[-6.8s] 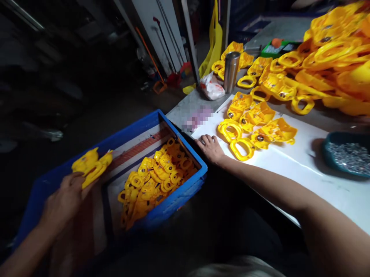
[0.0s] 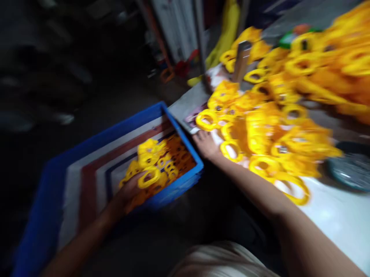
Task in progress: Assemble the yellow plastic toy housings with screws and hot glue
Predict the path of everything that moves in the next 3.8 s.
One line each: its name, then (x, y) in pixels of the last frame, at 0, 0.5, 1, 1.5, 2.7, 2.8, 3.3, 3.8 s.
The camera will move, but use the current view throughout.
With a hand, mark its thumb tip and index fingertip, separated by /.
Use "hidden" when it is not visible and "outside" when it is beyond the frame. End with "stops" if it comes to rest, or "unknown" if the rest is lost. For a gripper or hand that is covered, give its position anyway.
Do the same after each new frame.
yellow housing half with loop handle: (149, 163) (202, 180) outside outside outside outside stops
yellow housing half with loop handle and tab: (150, 160) (191, 162) outside outside outside outside outside outside
small round metal speaker: hidden (194, 169) outside outside outside outside outside outside
small round metal speaker: hidden hidden hidden hidden outside (368, 240) (369, 238) (366, 239)
left hand: (147, 167)/(145, 169) (206, 196)/(203, 187) outside outside/(341, 246) (341, 247)/(332, 235) (332, 240)/(325, 230) (333, 239)/(320, 226) (329, 235)/(313, 221)
right hand: (199, 143)/(195, 138) (239, 199)/(229, 187) outside outside outside outside outside outside

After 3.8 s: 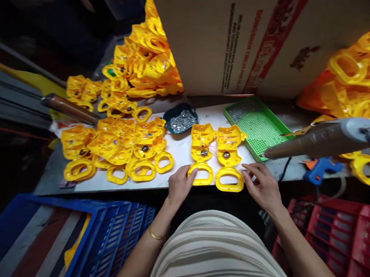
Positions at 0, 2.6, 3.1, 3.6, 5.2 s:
yellow toy housing with wired speaker: (147, 147) (143, 144) (150, 141) (170, 148) (115, 35)
left hand: (195, 169)/(192, 167) (149, 160)/(124, 152) (156, 158)/(131, 149) (168, 167)/(147, 157) (117, 38)/(117, 40)

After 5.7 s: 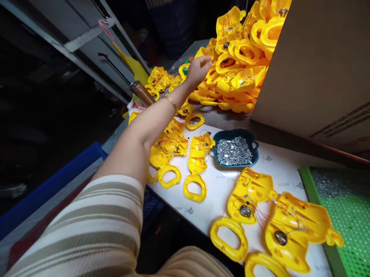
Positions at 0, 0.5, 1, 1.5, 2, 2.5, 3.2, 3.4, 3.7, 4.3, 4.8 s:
yellow housing half with loop handle: (243, 209) (243, 209) (243, 209) (242, 204) (240, 202) (241, 198) stops
yellow housing half with loop handle and tab: (289, 237) (289, 237) (285, 236) (282, 231) (291, 242) (291, 239) (303, 246) (303, 246) (303, 246) (292, 237) (291, 235)
small round metal speaker: (280, 238) (280, 238) (280, 238) (280, 238) (280, 238) (287, 238) (310, 261) (301, 259) (297, 256) (285, 238) (284, 236)
left hand: (209, 65)/(212, 64) (204, 218)/(204, 193) (188, 205)/(194, 202) (237, 262)/(241, 239) (244, 245)/(247, 237) (285, 248)/(287, 239) outside/(308, 261) (315, 273)/(301, 255) (304, 263)/(295, 249) (277, 245)/(280, 219) (275, 244)/(281, 217)

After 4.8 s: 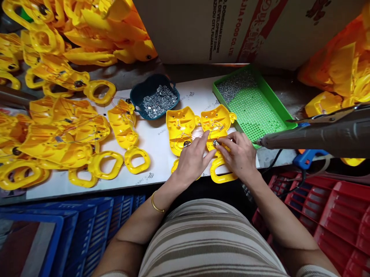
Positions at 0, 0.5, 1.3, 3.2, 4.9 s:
small round metal speaker: (216, 142) (216, 143) (217, 141) (209, 158) (209, 158)
left hand: (213, 151)/(209, 132) (214, 148)/(210, 134) (206, 145)/(205, 138) (222, 172)/(218, 154) unknown
right hand: (218, 144)/(218, 141) (220, 144)/(218, 142) (223, 145)/(220, 140) (220, 152)/(221, 151) unknown

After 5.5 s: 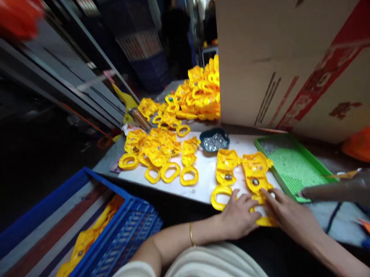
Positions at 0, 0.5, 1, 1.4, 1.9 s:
yellow housing half with loop handle: (225, 176) (228, 177) (229, 180) (232, 182) (233, 182)
left hand: (262, 231)/(260, 220) (224, 197)/(224, 192) (223, 190)/(224, 187) (231, 184)/(233, 179) (231, 176)/(228, 179)
right hand: (279, 206)/(264, 196) (238, 184)/(238, 181) (232, 173)/(234, 181) (231, 171)/(234, 180) (230, 181)/(233, 179)

